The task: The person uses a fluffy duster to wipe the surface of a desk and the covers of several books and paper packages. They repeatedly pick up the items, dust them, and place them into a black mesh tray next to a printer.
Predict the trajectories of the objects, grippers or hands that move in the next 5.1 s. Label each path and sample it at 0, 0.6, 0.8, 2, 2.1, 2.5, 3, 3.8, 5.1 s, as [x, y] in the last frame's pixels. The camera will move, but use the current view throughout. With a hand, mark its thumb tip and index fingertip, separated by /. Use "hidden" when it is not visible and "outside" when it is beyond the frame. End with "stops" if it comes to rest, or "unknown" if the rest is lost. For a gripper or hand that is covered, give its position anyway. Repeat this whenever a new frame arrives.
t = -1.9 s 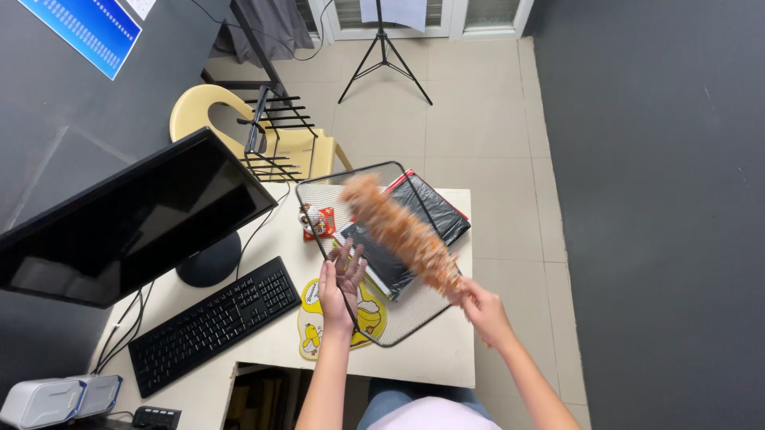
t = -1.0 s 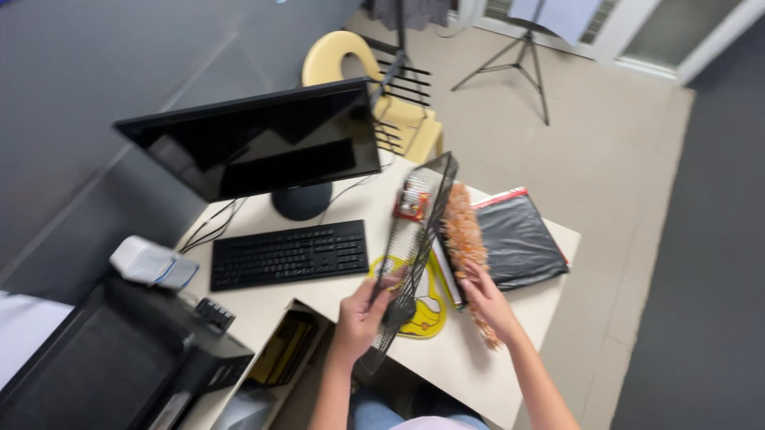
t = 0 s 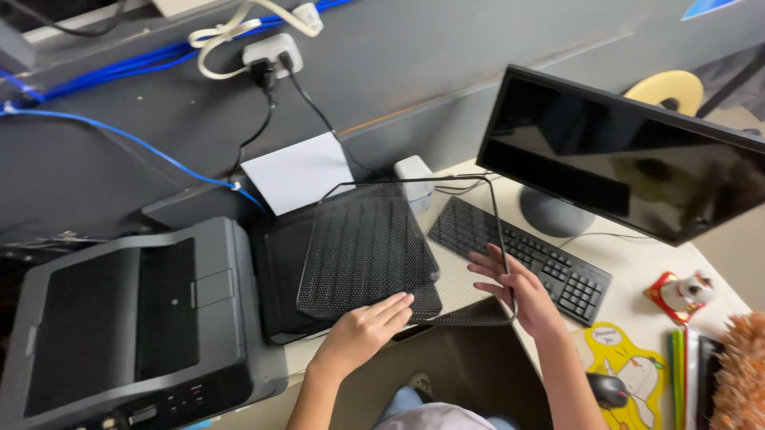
orange fluffy duster: [744, 376] [744, 376] [744, 376] [744, 376] [741, 345] [751, 347] [752, 345] outside outside
black mesh tray: [404, 251] [342, 250] [345, 249] [485, 181] stops
black plastic parcel: [710, 380] [710, 380] [710, 380] [710, 380] [710, 380] [710, 380] [710, 380] [710, 380] outside
left hand: [394, 322]/[403, 309] [362, 315]/[379, 295] [364, 312]/[379, 292] [541, 339]/[552, 341] [567, 349]/[575, 351] [618, 356]/[624, 361] [636, 323]/[635, 329] [639, 328]/[637, 334] [668, 350]/[682, 352]
right hand: [503, 280]/[487, 247] [432, 251]/[427, 226] [431, 251]/[433, 221] [631, 396]/[672, 386] [626, 407]/[679, 403] [652, 409]/[659, 404] [658, 419]/[668, 410] outside/[728, 427] outside

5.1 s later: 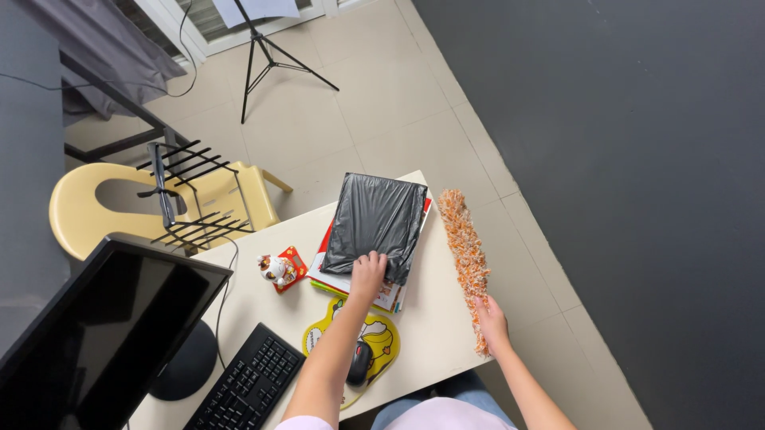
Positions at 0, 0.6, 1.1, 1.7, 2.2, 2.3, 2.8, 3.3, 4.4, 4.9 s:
orange fluffy duster: [466, 257] [419, 259] [381, 264] [346, 294] [343, 272] [335, 295] [363, 318] stops
black plastic parcel: [375, 227] [390, 257] [352, 263] [353, 269] [288, 328] [289, 365] outside outside outside outside
left hand: [377, 267]/[379, 257] [372, 263]/[378, 255] [329, 289]/[342, 281] [340, 303]/[344, 302] [295, 395]/[281, 354] [285, 428]/[281, 387] outside outside outside outside
right hand: [477, 297]/[473, 296] [460, 323]/[457, 307] [425, 312]/[424, 300] [413, 312]/[410, 305] [379, 309]/[381, 290] [364, 307]/[356, 308] outside outside outside outside

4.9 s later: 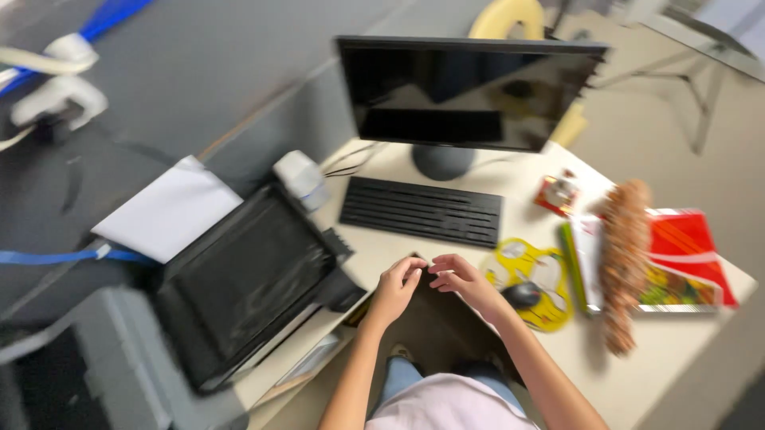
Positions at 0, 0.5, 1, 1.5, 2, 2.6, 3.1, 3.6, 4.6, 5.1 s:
orange fluffy duster: [624, 260] [593, 222] [575, 226] [592, 235] [703, 225] [691, 220] [715, 233] [585, 219] [677, 257] [613, 237]
red photo paper pack: [657, 260] [657, 260] [657, 260] [657, 260] [620, 221] [639, 215] [666, 209] [648, 238] [588, 235] [551, 251]
left hand: [419, 271]/[423, 264] [519, 273]/[524, 272] [529, 242]/[524, 240] [546, 237]/[538, 235] [538, 238]/[542, 244] [556, 242]/[554, 231] [573, 232]/[596, 228] [550, 207]/[551, 205] [517, 217]/[527, 222] [486, 221]/[494, 221]
right hand: [444, 273]/[435, 261] [561, 289]/[588, 272] [580, 295]/[585, 272] [604, 302]/[607, 288] [667, 275]/[686, 269] [659, 271]/[670, 268] [676, 279]/[681, 272] [604, 303]/[597, 288] [639, 307]/[636, 306] [599, 290]/[603, 285]

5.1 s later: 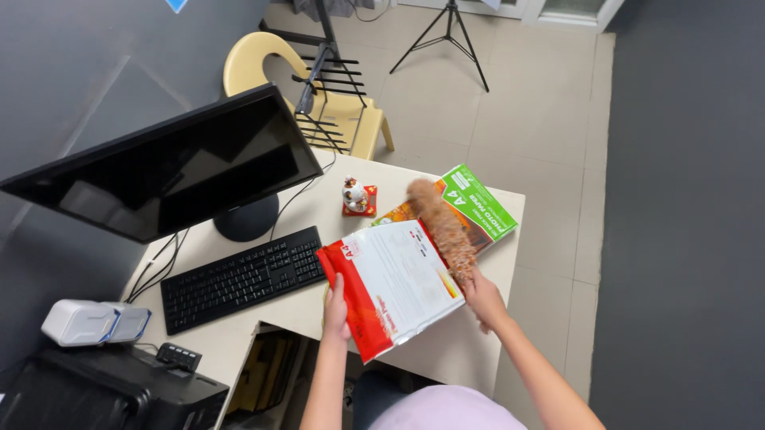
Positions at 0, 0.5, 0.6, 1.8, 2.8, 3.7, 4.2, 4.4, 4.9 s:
orange fluffy duster: [446, 236] [434, 285] [434, 285] [434, 285] [434, 285] [391, 275] [417, 255] [444, 237] [454, 209]
red photo paper pack: [392, 287] [328, 353] [302, 376] outside [90, 380] stops
left hand: [338, 275]/[349, 267] [283, 366]/[289, 350] [263, 407]/[268, 391] outside [220, 416]/[219, 413] [391, 276]/[397, 278] [400, 260]/[398, 261] [397, 258]/[390, 257] [403, 253]/[387, 250]
right hand: [467, 279]/[469, 271] [410, 286]/[404, 281] [379, 286]/[369, 287] [133, 414]/[117, 390] [269, 370]/[255, 363] [446, 305]/[434, 284] [467, 291]/[461, 277] [485, 278]/[484, 266] [484, 261]/[483, 232]

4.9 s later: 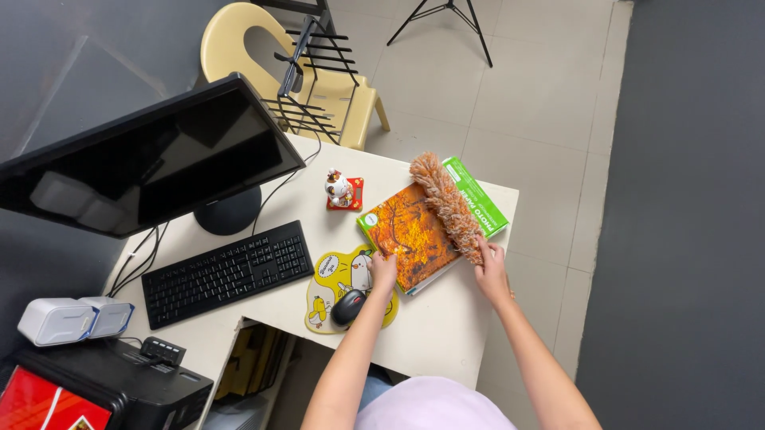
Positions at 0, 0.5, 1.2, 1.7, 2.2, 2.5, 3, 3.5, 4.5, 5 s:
orange fluffy duster: [449, 211] [441, 212] [440, 210] [443, 212] [530, 197] [405, 253] [451, 249] [438, 255] [388, 321] [388, 321]
green and orange photo paper pack: [428, 225] [425, 226] [426, 224] [425, 223] [430, 212] [416, 242] [398, 254] [386, 269] [289, 417] outside
left hand: [395, 254]/[379, 250] [382, 254]/[378, 253] [384, 244]/[385, 244] [391, 253]/[396, 243] [382, 223]/[380, 224] [368, 247]/[366, 245] [351, 263]/[363, 258] [350, 279]/[356, 270] outside outside
right hand: [480, 265]/[479, 234] [469, 267]/[474, 239] [470, 267]/[474, 239] [473, 264]/[477, 237] [510, 256]/[520, 232] [461, 298]/[457, 273] [464, 291]/[464, 281] [458, 295]/[453, 276] [358, 295]/[336, 321] [205, 405]/[184, 367]

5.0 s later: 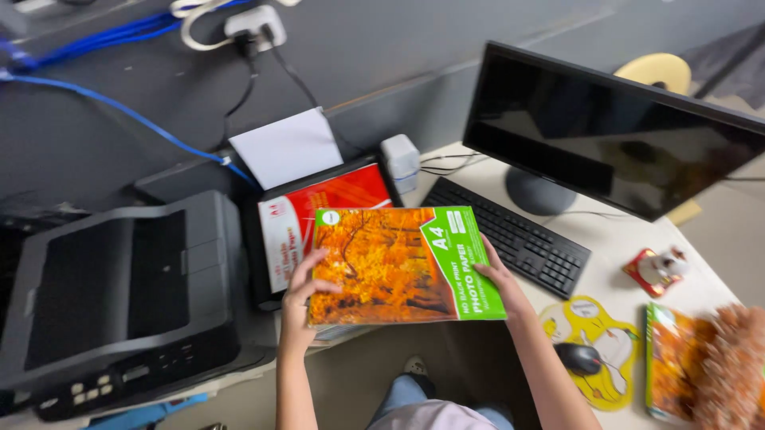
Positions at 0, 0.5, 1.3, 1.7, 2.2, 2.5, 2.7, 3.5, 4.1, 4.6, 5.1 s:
orange fluffy duster: [732, 370] [732, 370] [732, 370] [732, 370] [690, 341] [657, 332] [631, 329] outside [725, 369] [726, 371] outside
green and orange photo paper pack: [404, 265] [343, 236] [329, 222] [338, 195] stops
green and orange photo paper pack: [687, 364] [687, 364] [687, 364] [687, 364] [687, 364] [687, 364] [687, 364] [687, 364] [655, 328] [684, 329] [722, 324]
left hand: [338, 297]/[337, 290] [255, 299]/[266, 283] [304, 278]/[289, 267] [414, 266]/[415, 256] [545, 331]/[552, 336] [569, 344]/[567, 339] [579, 333]/[568, 321] [586, 317]/[584, 309] [584, 317]/[584, 321] [610, 329]/[632, 324] [685, 296]/[684, 294]
right hand: [476, 267]/[476, 234] [400, 221]/[402, 202] [394, 244]/[386, 216] [468, 272]/[469, 245] [614, 381]/[671, 373] [630, 390]/[618, 382] [638, 410]/[638, 384] outside [664, 429]/[688, 414] outside/[691, 417] outside

